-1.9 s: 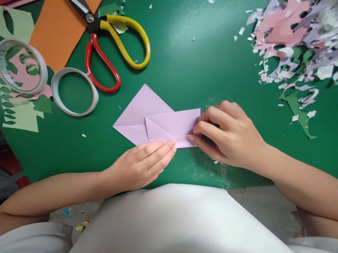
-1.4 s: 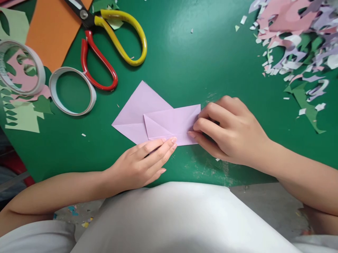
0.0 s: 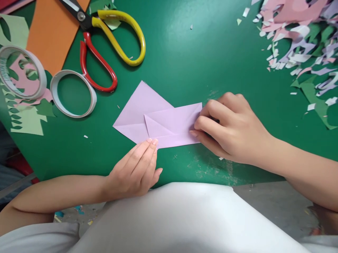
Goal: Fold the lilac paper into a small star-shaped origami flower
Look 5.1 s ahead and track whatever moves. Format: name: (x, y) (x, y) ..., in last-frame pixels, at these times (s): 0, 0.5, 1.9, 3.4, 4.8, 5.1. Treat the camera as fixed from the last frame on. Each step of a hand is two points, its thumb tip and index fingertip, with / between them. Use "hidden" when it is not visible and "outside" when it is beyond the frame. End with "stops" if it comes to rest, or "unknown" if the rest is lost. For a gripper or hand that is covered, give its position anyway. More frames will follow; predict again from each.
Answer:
small folded lilac paper: (174, 126) (174, 126) (177, 127) (176, 135) (177, 134) (175, 131)
large creased lilac paper sheet: (141, 113) (141, 113) (141, 113) (179, 94) (180, 85) (180, 85)
left hand: (162, 169)/(159, 149) (165, 170)/(177, 147) (165, 168)/(161, 147) (157, 153)/(165, 137) (162, 170)/(166, 135) (159, 168)/(165, 144)
right hand: (191, 128)/(201, 129) (191, 128)/(199, 128) (196, 144)/(208, 95) (191, 126)/(189, 133) (188, 147)/(192, 149) (182, 132)/(186, 135)

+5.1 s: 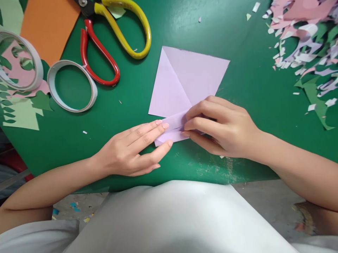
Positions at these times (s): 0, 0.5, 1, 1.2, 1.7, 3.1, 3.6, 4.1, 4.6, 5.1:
left hand: (161, 165)/(168, 142) (161, 166)/(167, 141) (162, 166)/(168, 141) (162, 167)/(169, 141) (161, 164)/(168, 141) (155, 163)/(159, 143) (159, 169)/(171, 141) (159, 167)/(171, 141) (159, 169)/(171, 142) (150, 166)/(155, 147)
right hand: (185, 129)/(188, 133) (180, 127)/(186, 125) (183, 124)/(189, 122) (183, 123)/(189, 122) (184, 123)/(189, 122) (176, 124)/(184, 120) (175, 125)/(185, 121) (174, 140)/(188, 117) (192, 135)/(206, 99) (202, 133)/(212, 89)

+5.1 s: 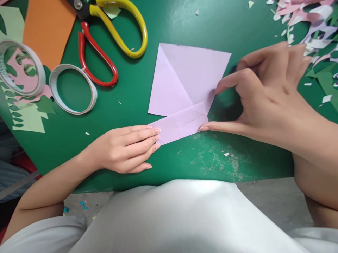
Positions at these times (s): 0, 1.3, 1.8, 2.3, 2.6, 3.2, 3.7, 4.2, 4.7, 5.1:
small folded lilac paper: (178, 124) (179, 125) (181, 124) (173, 117) (172, 119) (169, 121) stops
large creased lilac paper sheet: (185, 79) (185, 79) (185, 79) (190, 75) (195, 71) (204, 66) stops
left hand: (152, 165)/(156, 146) (155, 163)/(166, 141) (156, 165)/(168, 142) (155, 149)/(161, 120) (158, 153)/(164, 123) (159, 167)/(171, 133) (157, 172)/(166, 140) (157, 167)/(164, 142) (157, 163)/(164, 143) (155, 162)/(165, 144)
right hand: (204, 130)/(214, 84) (192, 124)/(196, 111) (189, 129)/(191, 108) (201, 135)/(183, 124) (196, 128)/(189, 134) (187, 145)/(184, 144) (188, 145)/(187, 146) (181, 138)/(183, 139) (175, 128)/(176, 129) (178, 140)/(185, 141)

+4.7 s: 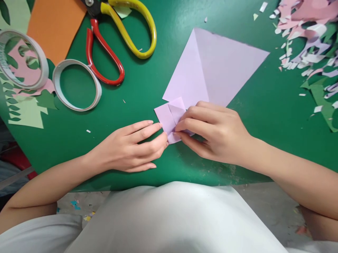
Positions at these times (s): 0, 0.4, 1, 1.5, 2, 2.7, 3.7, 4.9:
large creased lilac paper sheet: (211, 70) (211, 70) (211, 70) (211, 70) (211, 70) (211, 70) (215, 66) (218, 64)
left hand: (158, 164)/(165, 144) (156, 162)/(166, 144) (158, 164)/(166, 144) (157, 162)/(165, 144) (156, 161)/(164, 144) (157, 169)/(165, 146) (160, 169)/(173, 142) (166, 168)/(178, 142)
right hand: (178, 129)/(179, 131) (181, 141)/(187, 143) (189, 144)/(190, 149) (179, 129)/(180, 132) (178, 127)/(180, 131) (179, 125)/(181, 129) (190, 130)/(195, 133) (189, 126)/(198, 130)

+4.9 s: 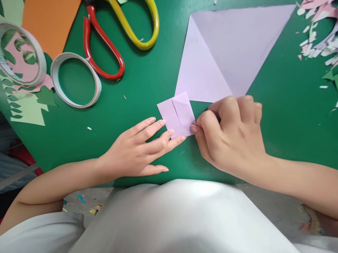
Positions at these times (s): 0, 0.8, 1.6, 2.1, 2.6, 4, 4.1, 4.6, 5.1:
small folded lilac paper: (177, 117) (177, 116) (178, 120) (181, 125) (175, 125) (176, 127) (177, 127) (177, 127) (179, 129)
left hand: (169, 167)/(182, 139) (169, 168)/(177, 139) (164, 160)/(168, 143) (161, 147)/(166, 143) (162, 148)/(164, 130) (164, 158)/(172, 129) (165, 162)/(174, 128) (163, 157)/(170, 130) (163, 161)/(169, 132)
right hand: (194, 123)/(203, 127) (195, 126)/(199, 124) (190, 126)/(182, 104) (189, 123)/(188, 107) (198, 126)/(188, 130) (197, 145)/(188, 145) (195, 147)/(187, 146) (190, 148)/(186, 146) (191, 147)/(189, 148)

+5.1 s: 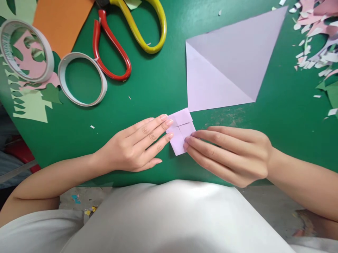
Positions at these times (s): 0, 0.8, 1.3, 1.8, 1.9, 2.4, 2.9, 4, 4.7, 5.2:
large creased lilac paper sheet: (230, 64) (230, 64) (230, 64) (230, 64) (230, 64) (230, 64) (230, 64) (230, 64) (239, 50) (243, 48)
left hand: (164, 161)/(171, 133) (160, 160)/(168, 142) (159, 156)/(170, 142) (158, 157)/(170, 142) (158, 157)/(170, 142) (158, 159)/(171, 144) (156, 154)/(168, 143) (159, 162)/(172, 145) (163, 164)/(175, 140) (170, 169)/(184, 140)
right hand: (192, 149)/(190, 150) (184, 130)/(184, 133) (183, 143)/(188, 141) (195, 151)/(194, 154) (196, 148)/(193, 152) (192, 150)/(197, 154) (184, 138)/(186, 142) (179, 131)/(184, 131) (191, 121)/(197, 121) (191, 120)/(197, 119)

